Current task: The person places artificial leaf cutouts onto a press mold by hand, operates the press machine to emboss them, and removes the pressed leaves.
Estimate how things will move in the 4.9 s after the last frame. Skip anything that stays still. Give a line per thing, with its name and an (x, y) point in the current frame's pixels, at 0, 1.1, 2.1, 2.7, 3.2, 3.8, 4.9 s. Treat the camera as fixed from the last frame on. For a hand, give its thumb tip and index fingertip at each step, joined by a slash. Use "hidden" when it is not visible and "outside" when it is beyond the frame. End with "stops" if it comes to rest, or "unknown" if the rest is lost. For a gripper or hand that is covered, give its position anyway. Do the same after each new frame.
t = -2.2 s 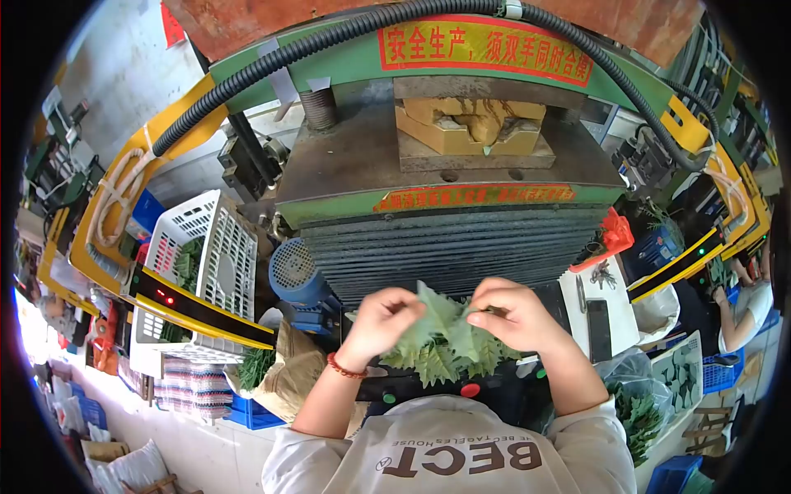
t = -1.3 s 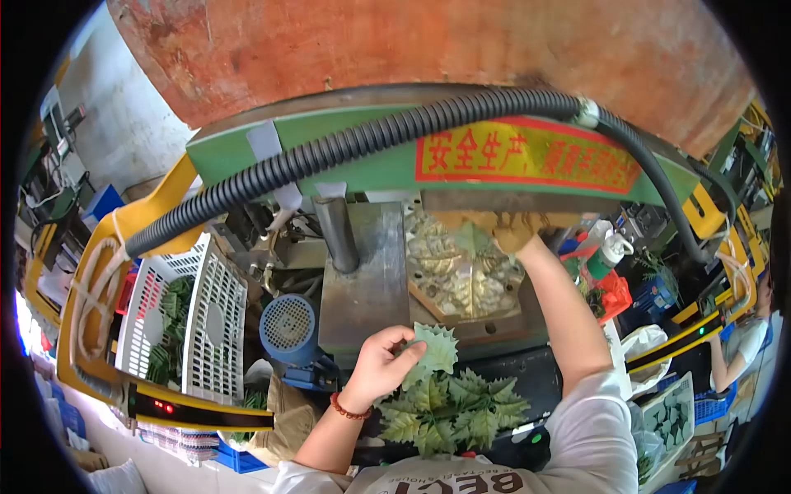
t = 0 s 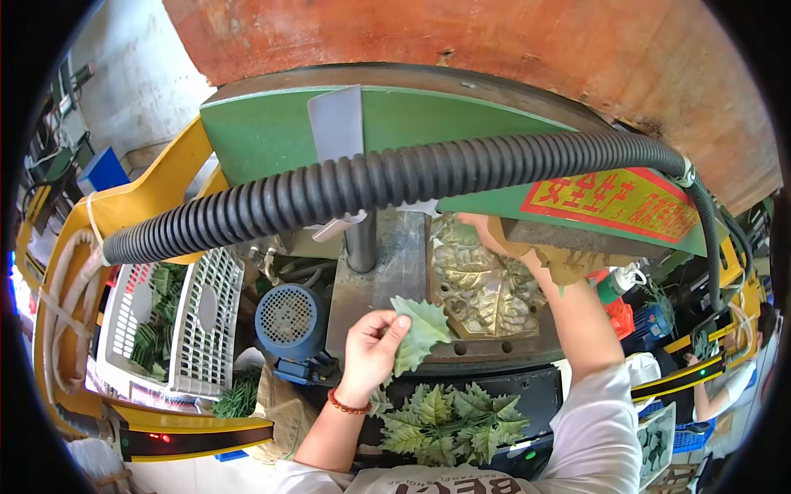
stack of green leaf cutouts: (419, 330) (405, 356) (412, 366) (450, 337) (479, 364) (494, 359) hidden
small green leaf cutout: hidden (445, 304) hidden (467, 276) stops
left hand: (409, 323)/(408, 323) (410, 344)/(404, 341) (415, 358)/(403, 360) (442, 329)/(443, 324) (459, 351)/(460, 342) (467, 347)/(461, 344) (537, 288)/(542, 284)
right hand: (496, 176)/(483, 177) (441, 289)/(439, 290) (464, 280)/(465, 274) (548, 222)/(530, 206) (494, 343)/(498, 340) (504, 364)/(510, 354) (544, 284)/(539, 270)

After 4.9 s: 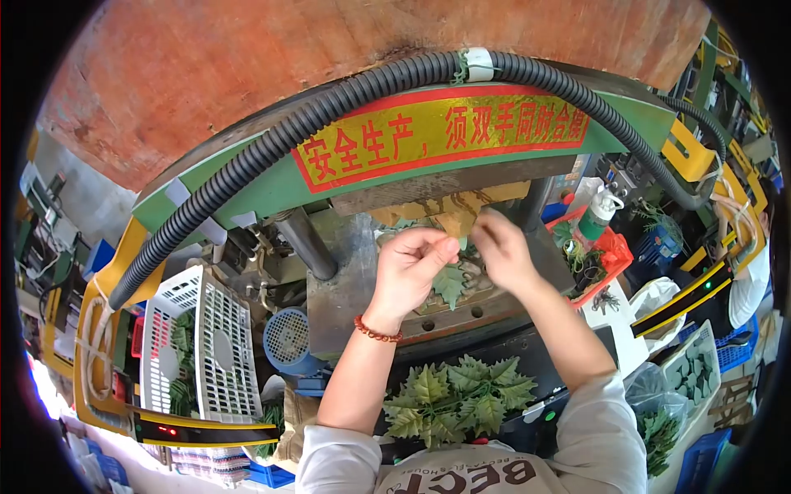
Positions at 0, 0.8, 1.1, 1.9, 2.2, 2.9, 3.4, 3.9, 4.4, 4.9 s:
embossed green leaf sprig: hidden (418, 272) (444, 407) (442, 419) (442, 419) (442, 419) hidden hidden hidden hidden
left hand: (448, 246)/(453, 241) (422, 325)/(414, 331) (392, 449)/(382, 452) (398, 465)/(389, 466) (370, 418)/(380, 419) (364, 423)/(355, 413) (426, 421)/(431, 414) (428, 423)/(427, 428) (400, 396)/(402, 402) (420, 408)/(419, 411)
right hand: (473, 239)/(465, 227) (457, 237)/(448, 223) (489, 405)/(497, 399) (544, 420)/(560, 416) (491, 402)/(491, 395) (470, 427)/(475, 412) (443, 429)/(441, 421) (439, 417)/(438, 412) (452, 415)/(447, 415) (456, 426)/(456, 425)

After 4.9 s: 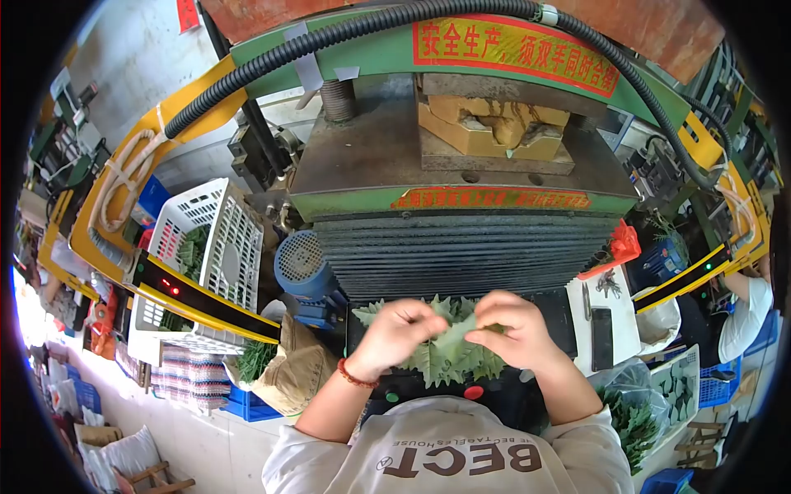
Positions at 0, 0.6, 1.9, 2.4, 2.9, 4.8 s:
stack of green leaf cutouts: (454, 331) (427, 307) (432, 232) (415, 209) (407, 233) (445, 214)
left hand: (437, 317)/(436, 321) (414, 286)/(412, 291) (420, 227)/(419, 232) (404, 209)/(403, 212) (395, 228)/(395, 230) (450, 214)/(443, 190)
right hand: (474, 333)/(475, 331) (479, 315)/(480, 308) (516, 88)/(496, 77) (456, 115)/(430, 121) (426, 130)/(425, 126) (469, 204)/(468, 197)

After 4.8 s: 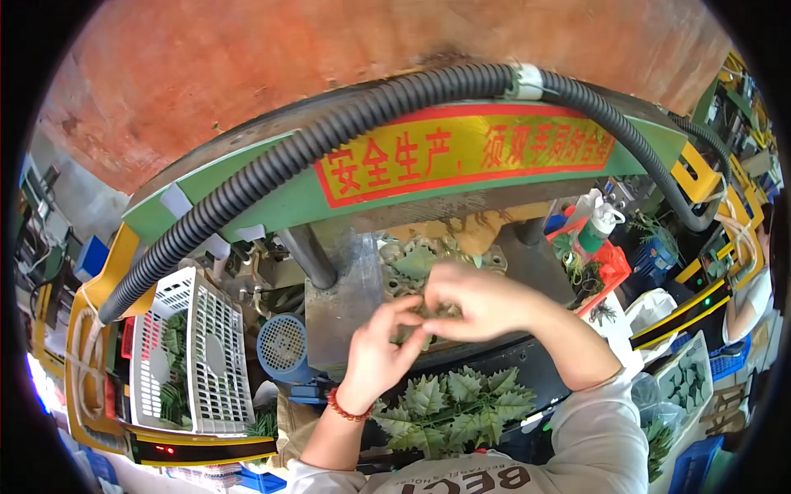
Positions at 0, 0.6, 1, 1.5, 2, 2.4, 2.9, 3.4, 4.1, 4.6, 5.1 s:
stack of green leaf cutouts: (414, 329) (418, 337) (409, 350) hidden hidden hidden hidden hidden hidden hidden hidden
large green leaf cutout: hidden hidden (464, 321) (454, 295) (454, 295) (454, 295) (454, 295) (454, 295) hidden hidden hidden
embossed green leaf sprig: hidden hidden hidden hidden hidden hidden (471, 351) (451, 411) stops
left hand: (420, 326)/(408, 301) (407, 340)/(394, 318) (411, 357)/(395, 351) unknown
right hand: (439, 312)/(437, 303) (471, 278)/(477, 276) (467, 331)/(475, 317) (449, 333)/(452, 311) (480, 264)/(481, 251) (477, 188)/(461, 176) (506, 394)/(501, 379) (539, 435)/(556, 432) (541, 421)/(554, 422) (429, 434)/(435, 433) (411, 481)/(425, 479)

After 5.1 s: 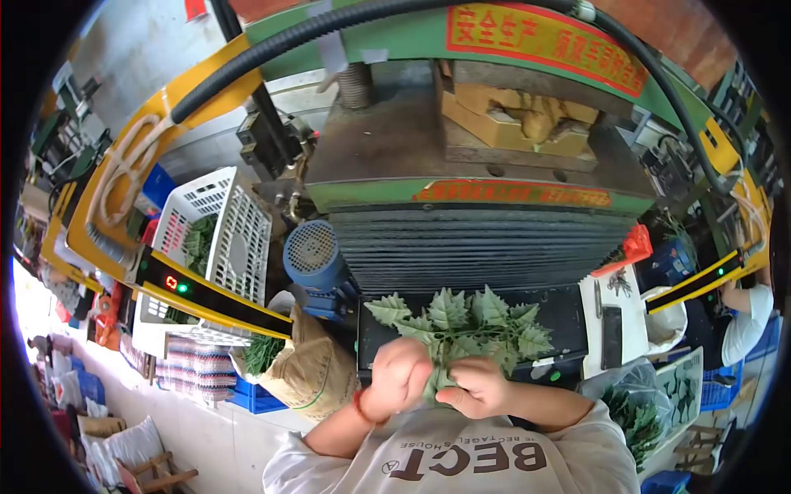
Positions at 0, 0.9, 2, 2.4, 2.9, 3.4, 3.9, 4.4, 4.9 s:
stack of green leaf cutouts: (438, 378) (459, 310) (475, 316) (470, 323) (487, 316) (451, 230) (430, 212) (450, 190) (420, 232)
left hand: (440, 349)/(430, 356) (424, 279)/(446, 283) (468, 306)/(468, 299) (460, 322)/(461, 303) (442, 301)/(441, 274) (451, 230)/(449, 217) (433, 234)/(436, 222) (448, 200)/(430, 173) (433, 216)/(421, 193)
right hand: (435, 374)/(449, 375) (466, 337)/(474, 331) (469, 318)/(469, 311) (473, 313)/(474, 307) (506, 307)/(510, 297) (516, 184)/(516, 173) (552, 87)/(524, 68) (448, 165)/(442, 170) (453, 141)/(450, 142)

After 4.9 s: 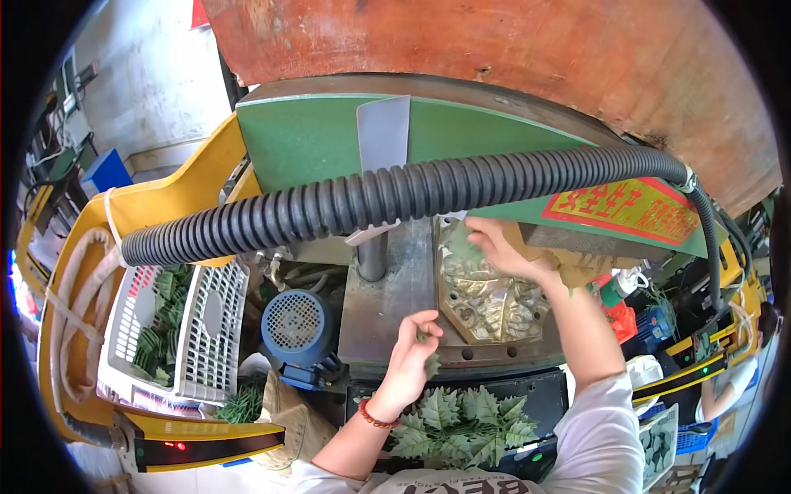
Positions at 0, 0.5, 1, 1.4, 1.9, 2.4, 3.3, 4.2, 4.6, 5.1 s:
stack of green leaf cutouts: (429, 356) (418, 355) (442, 362) (445, 368) (411, 364) (447, 383) (453, 344) (454, 359) (482, 380) (428, 375)
left hand: (443, 339)/(432, 313) (403, 350)/(401, 337) (418, 354)/(415, 354) (405, 356)/(399, 352) (398, 357)/(393, 353) (433, 371)/(425, 377) (435, 332)/(437, 338) (438, 350)/(434, 353) (483, 367)/(478, 371) (414, 365)/(415, 359)
right hand: (471, 250)/(467, 251) (475, 242)/(473, 239) (444, 353)/(440, 335) (457, 366)/(453, 361) (468, 279)/(464, 271) (458, 379)/(457, 368) (513, 235)/(525, 223) (546, 286)/(544, 287) (500, 376)/(503, 369) (516, 339)/(509, 319)

